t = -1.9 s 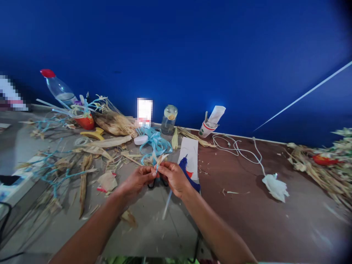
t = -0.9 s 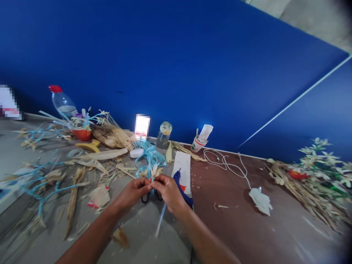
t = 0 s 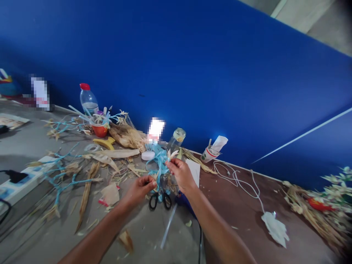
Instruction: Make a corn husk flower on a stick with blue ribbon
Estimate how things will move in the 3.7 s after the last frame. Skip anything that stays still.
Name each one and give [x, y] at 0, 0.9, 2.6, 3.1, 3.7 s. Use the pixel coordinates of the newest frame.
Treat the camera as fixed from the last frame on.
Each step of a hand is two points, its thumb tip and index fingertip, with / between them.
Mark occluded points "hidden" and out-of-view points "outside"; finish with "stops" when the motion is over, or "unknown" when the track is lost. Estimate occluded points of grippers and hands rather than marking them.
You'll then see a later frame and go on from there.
corn husk flower on a short blue stem: [171, 155] [150, 144] stops
thin wooden stick: [136, 174] [136, 174] hidden [150, 170] [146, 174]
right hand: [166, 161]/[167, 165] [153, 151]/[151, 153] [160, 172]/[163, 173] [168, 159]/[168, 164] [158, 179]/[158, 179]

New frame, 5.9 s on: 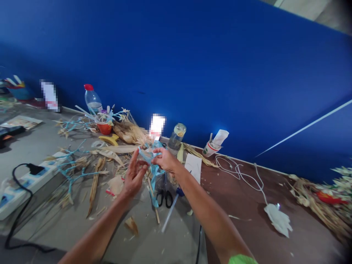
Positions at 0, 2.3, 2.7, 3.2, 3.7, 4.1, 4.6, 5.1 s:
corn husk flower with ribbon-wrapped stem: hidden [192, 132] [209, 128] [160, 145] [154, 151] [150, 150] [151, 152] [154, 152]
long light blue ribbon: [152, 161] [154, 162] [154, 174] [148, 187] stops
right hand: [150, 162]/[152, 153] [187, 138]/[186, 136] [199, 136]/[196, 133] [156, 154]/[153, 153] [152, 158]/[150, 156] [151, 162]/[150, 161] [150, 165]/[155, 165] [153, 157]/[152, 161]

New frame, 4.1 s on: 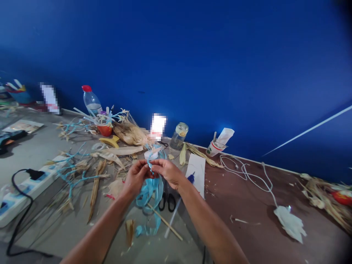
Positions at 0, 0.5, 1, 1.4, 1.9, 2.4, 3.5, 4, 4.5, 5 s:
right hand: [151, 166]/[151, 164] [150, 168]/[156, 168] [153, 159]/[153, 164] [151, 160]/[151, 163] [149, 169]/[153, 169] [150, 171]/[150, 170] [149, 168]/[150, 170] [150, 174]/[147, 174] [152, 174]/[148, 176] [153, 176]/[149, 178]

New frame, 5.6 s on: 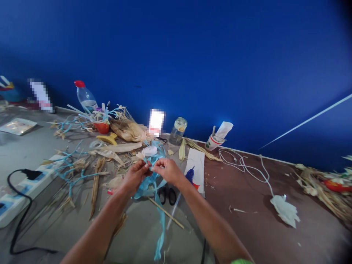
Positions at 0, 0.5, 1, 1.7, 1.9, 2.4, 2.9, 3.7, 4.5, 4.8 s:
corn husk flower on a short blue stem: hidden hidden [149, 136] [149, 138] [150, 138] [150, 136] [159, 149] stops
right hand: [154, 167]/[154, 169] [178, 168]/[175, 168] [162, 149]/[160, 150] [152, 145]/[152, 146] [153, 144]/[153, 146] [154, 140]/[153, 141] [154, 159]/[156, 161] [154, 160]/[154, 164] stops

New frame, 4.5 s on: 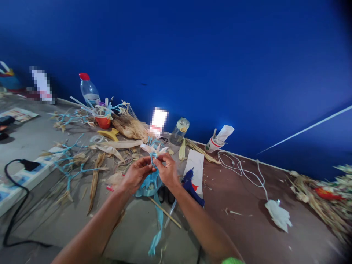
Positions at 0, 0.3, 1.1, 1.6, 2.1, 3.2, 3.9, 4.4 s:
corn husk flower on a short blue stem: [162, 150] [162, 150] [163, 152] [162, 151] [162, 153] [166, 159] [164, 157] [158, 152]
corn husk flower with ribbon-wrapped stem: [147, 149] [147, 149] [148, 149] [147, 149] [147, 149] [148, 150] [147, 149] [139, 147]
long light blue ribbon: [150, 184] [150, 184] [151, 184] [150, 184] [150, 183] [152, 182] [152, 181] [150, 176]
left hand: [154, 166]/[154, 159] [154, 166]/[153, 159] [155, 167]/[155, 160] [156, 166]/[155, 160] [154, 165]/[153, 160] [153, 166]/[152, 162] [153, 163]/[151, 160] [147, 159]/[143, 157]
right hand: [156, 159]/[156, 163] [156, 160]/[156, 164] [157, 160]/[157, 165] [155, 161]/[156, 164] [156, 165]/[155, 166] [157, 162]/[157, 161] [158, 162]/[157, 164] [185, 172]/[182, 169]

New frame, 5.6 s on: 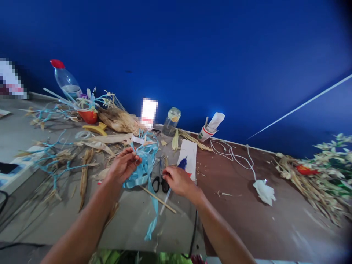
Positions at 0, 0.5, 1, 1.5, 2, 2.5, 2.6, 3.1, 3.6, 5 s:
corn husk flower on a short blue stem: [147, 143] [151, 145] [153, 147] [152, 147] [155, 152] [151, 149] [153, 150] [155, 152] [152, 156] hidden
corn husk flower with ribbon-wrapped stem: [129, 140] [131, 142] [133, 142] [130, 141] [137, 143] [146, 148] [149, 150] [151, 153] [146, 160] [127, 144]
long light blue ribbon: [142, 168] [142, 170] [142, 172] [140, 173] [145, 173] [150, 169] [151, 169] [152, 170] [151, 173] [143, 166]
left hand: [137, 153]/[134, 150] [141, 153]/[136, 152] [142, 155]/[138, 153] [140, 154]/[136, 152] [146, 161]/[143, 157] [150, 166]/[151, 164] [151, 167]/[150, 166] [152, 170]/[152, 168] [152, 168]/[154, 168] [142, 157]/[138, 155]
right hand: [165, 175]/[163, 175] [159, 180]/[163, 173] [153, 162]/[152, 157] [148, 163]/[146, 162] [153, 154]/[152, 155] [157, 149]/[156, 152] [158, 149]/[156, 152] [157, 153]/[156, 154] [153, 159]/[152, 160] [147, 166]/[148, 170]

